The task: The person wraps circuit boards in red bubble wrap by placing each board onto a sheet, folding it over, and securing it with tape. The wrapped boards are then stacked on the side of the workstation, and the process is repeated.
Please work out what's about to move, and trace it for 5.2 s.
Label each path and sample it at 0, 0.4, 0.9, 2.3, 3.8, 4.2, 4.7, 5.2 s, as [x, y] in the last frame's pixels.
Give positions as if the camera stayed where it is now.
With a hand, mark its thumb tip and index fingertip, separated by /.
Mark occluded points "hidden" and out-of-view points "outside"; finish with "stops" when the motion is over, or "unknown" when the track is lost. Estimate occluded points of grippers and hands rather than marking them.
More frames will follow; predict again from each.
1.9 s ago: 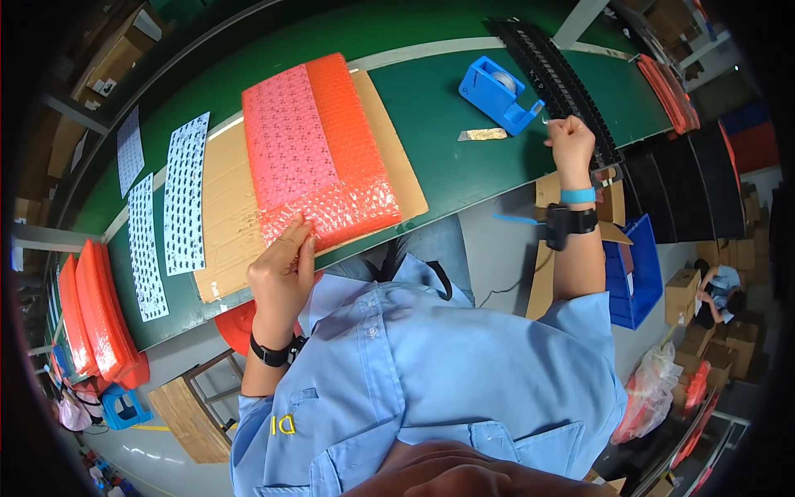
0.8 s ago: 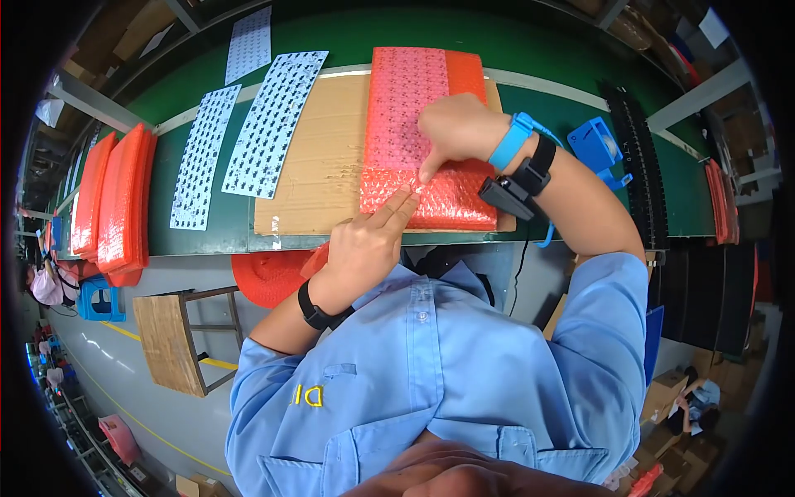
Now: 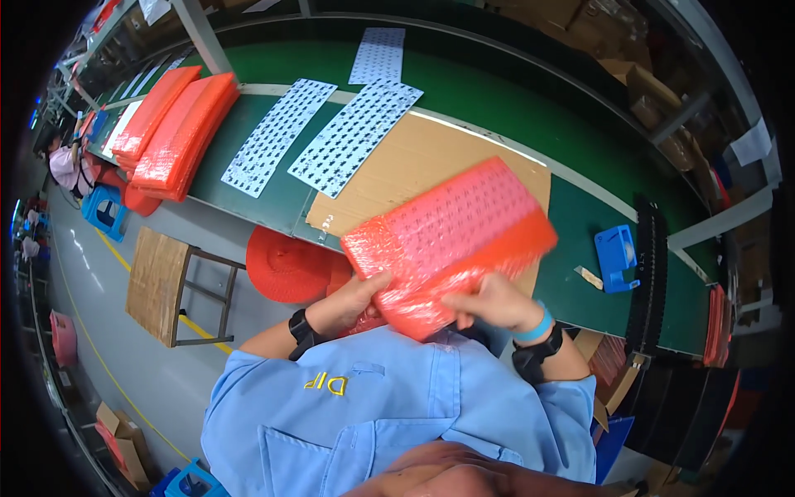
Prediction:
red bubble-wrapped bundle of boards: [450, 244] [412, 250] [405, 260] [177, 124] stops
long red bubble wrap sheet: hidden hidden hidden [364, 221] [374, 226] [359, 299] [480, 330] [160, 274]
white keyboard circuit board: [378, 56] [378, 56] [378, 56] [378, 56] [593, 191] [522, 184] [685, 201] [632, 273]
left hand: [392, 268]/[408, 269] [345, 298]/[350, 265] [344, 304]/[348, 258] [294, 31]/[303, 72] [461, 100]/[441, 66] [482, 153]/[519, 135] [443, 299]/[461, 294] [75, 304]/[69, 291]
right hand: [452, 288]/[453, 296] [525, 234]/[552, 206] [490, 243]/[500, 218] [461, 263]/[465, 264] [574, 245]/[567, 214] [487, 257]/[477, 251] [570, 233]/[554, 204] [614, 281]/[593, 284]

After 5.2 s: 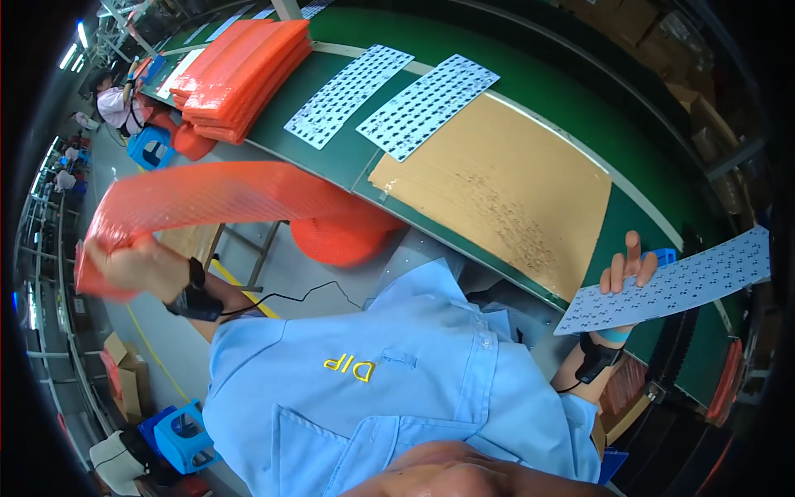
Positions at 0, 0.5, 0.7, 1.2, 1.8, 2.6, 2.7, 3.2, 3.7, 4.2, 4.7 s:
long red bubble wrap sheet: [211, 196] [496, 161] [576, 159] [540, 162] [634, 162] [638, 183] [656, 221] [572, 276] [474, 199] [502, 241] [470, 223]
white keyboard circuit board: [671, 286] [652, 234] [689, 235] [687, 216] [569, 156] [564, 167] [577, 179] [603, 188] [695, 182] [596, 171] [475, 171]
left hand: [111, 209]/[106, 197] [505, 198]/[534, 161] [561, 241]/[599, 204] [552, 112]/[543, 117] [507, 85]/[557, 123] [518, 165]/[536, 115] [513, 191]/[545, 134] [409, 229]/[421, 202] [288, 214]/[293, 210] [396, 264]/[420, 257] [378, 259]/[398, 256]
right hand: [657, 283]/[637, 284] [589, 279]/[588, 210] [619, 266]/[621, 219] [617, 252]/[628, 224] [513, 223]/[502, 188] [548, 250]/[552, 225] [697, 240]/[717, 220] [708, 198]/[691, 94] unknown

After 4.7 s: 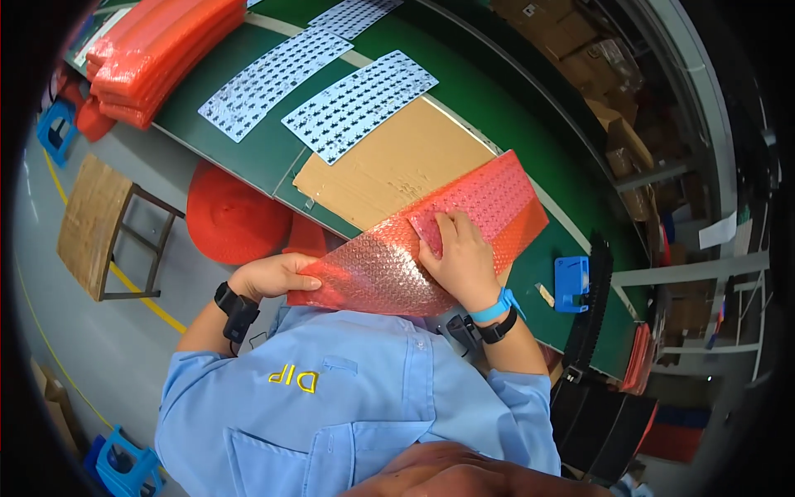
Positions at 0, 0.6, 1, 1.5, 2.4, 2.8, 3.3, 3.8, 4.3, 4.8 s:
long red bubble wrap sheet: [429, 242] [458, 224] [513, 211] [536, 211] [494, 261] [499, 265] [484, 260] [477, 261] [479, 266] [496, 243]
white keyboard circuit board: [478, 205] [502, 199] [533, 193] [549, 192] hidden hidden hidden hidden hidden hidden
white keyboard circuit board: [354, 15] [354, 15] [429, 15] outside [654, 230] [541, 206] [509, 199] [493, 198] [497, 199] [636, 218]
left hand: [323, 285]/[343, 278] [356, 103]/[349, 104] [423, 37]/[391, 13] [445, 5]/outside [472, 224]/[478, 208] [457, 218]/[465, 196] [436, 219]/[446, 200] [421, 213]/[430, 199] [422, 213]/[428, 195] [365, 253]/[366, 238]
right hand: [427, 242]/[442, 216] [435, 257]/[447, 218] [451, 266]/[467, 216] [472, 272]/[487, 216] [608, 240]/[606, 214] [545, 208]/[534, 184] [533, 172]/[541, 166] [524, 170]/[532, 164] [531, 164]/[530, 161] [731, 221]/[726, 182]

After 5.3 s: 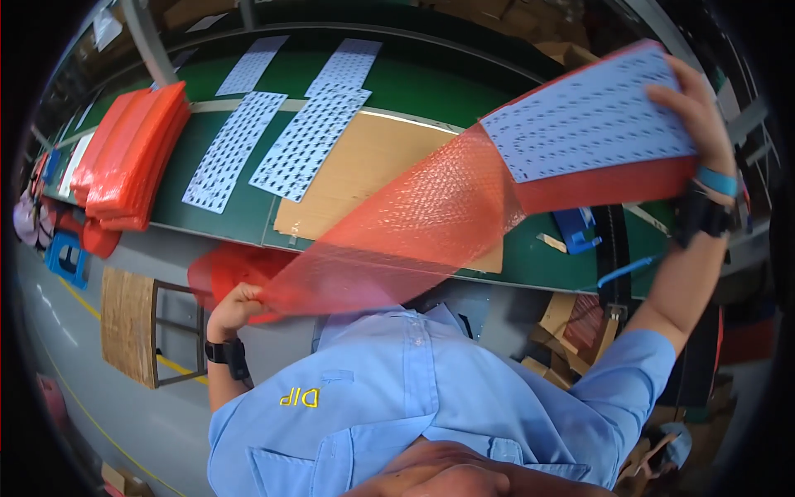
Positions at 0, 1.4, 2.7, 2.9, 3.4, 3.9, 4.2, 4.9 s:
long red bubble wrap sheet: [429, 224] [475, 185] [456, 260] [459, 257] [456, 260] [410, 229] [386, 205] [411, 238]
white keyboard circuit board: [590, 118] [474, 170] hidden hidden hidden hidden hidden hidden
white keyboard circuit board: [344, 67] [419, 59] [446, 194] [442, 191] [441, 191] [531, 123] [539, 106] [447, 174]
left hand: [265, 306]/[280, 300] [432, 92]/[397, 62] [381, 232]/[378, 208] [379, 229]/[381, 207] [376, 230]/[373, 213] [344, 279]/[335, 274] [274, 259]/[274, 253] [301, 311]/[315, 305]
right hand: [650, 93]/[638, 64] [404, 234]/[412, 211] [489, 152]/[493, 146] [487, 152]/[492, 146] [483, 148]/[484, 149] [614, 76]/[599, 52] [638, 67]/[623, 49] [405, 223]/[421, 203]

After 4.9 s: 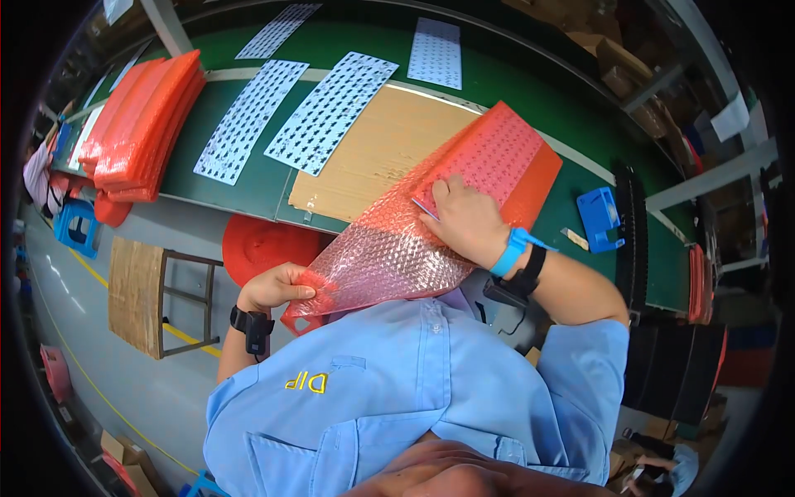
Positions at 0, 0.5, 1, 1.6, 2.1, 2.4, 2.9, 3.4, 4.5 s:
long red bubble wrap sheet: [435, 224] [433, 200] [498, 167] [504, 174] [477, 176] [485, 171] [506, 151] [522, 161] [452, 236]
white keyboard circuit board: [484, 162] [475, 147] [501, 140] [518, 146] [509, 146] [510, 139] [512, 131] [526, 139] hidden
white keyboard circuit board: [436, 52] [436, 52] [483, 49] [414, 11] [214, 111] [213, 118] stops
white keyboard circuit board: [278, 31] [278, 31] [278, 31] [278, 31] [278, 31] [278, 31] [426, 5] [589, 26] [484, 159]
left hand: [313, 293]/[328, 288] [307, 284]/[311, 282] [508, 80]/[472, 53] outside/[420, 11] [173, 138]/[207, 122] [256, 63]/[248, 55] [412, 36]/[374, 13] [509, 41]/outside [411, 190]/[410, 165]
right hand: [430, 207]/[449, 188] [413, 189]/[430, 169] [426, 193]/[441, 178] [449, 189]/[462, 178] [442, 188]/[457, 175] [441, 181]/[456, 168] [448, 178]/[461, 164] [460, 171]/[472, 161] [517, 173]/[496, 144]

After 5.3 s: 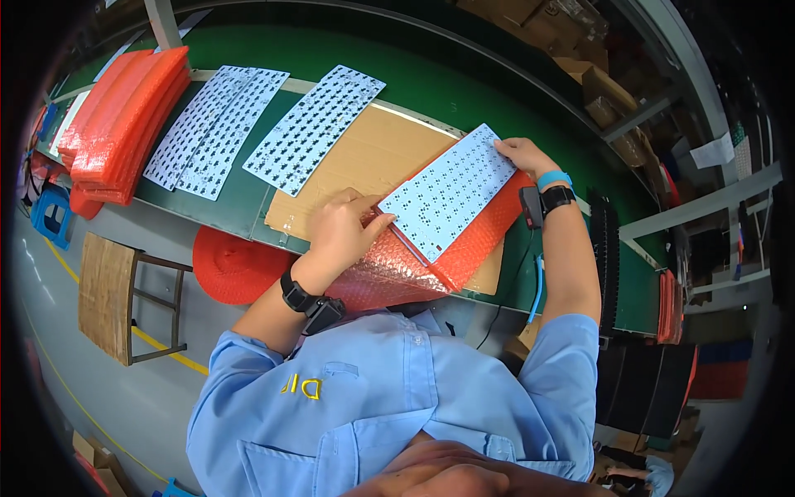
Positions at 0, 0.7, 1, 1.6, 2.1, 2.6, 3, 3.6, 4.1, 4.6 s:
long red bubble wrap sheet: [429, 267] [461, 268] [471, 291] [470, 233] [390, 252] [394, 233] [425, 229] [480, 265] [460, 265] [445, 259]
white keyboard circuit board: [450, 191] [502, 268] [504, 299] [602, 157] [441, 185] [438, 180] [471, 179] hidden hidden hidden
white keyboard circuit board: [313, 128] [313, 128] [313, 128] [313, 128] [313, 128] [313, 128] [326, 117] [444, 156] [434, 186] [437, 186]
left hand: [387, 217]/[380, 199] [375, 274]/[367, 253] [379, 287]/[375, 267] [270, 274]/[270, 270] [282, 335]/[292, 334] [270, 250]/[263, 235] [314, 181]/[285, 126] [439, 241]/[430, 165] [394, 233]/[391, 194] [386, 221]/[383, 190]
right hand: [488, 146]/[497, 144] [601, 282]/[613, 244] [592, 334]/[617, 314] [646, 153]/[647, 125] [384, 235]/[400, 211] [373, 225]/[392, 202] [388, 234]/[410, 209] [528, 113]/[524, 112] [500, 144]/[504, 136] [490, 139]/[493, 136]

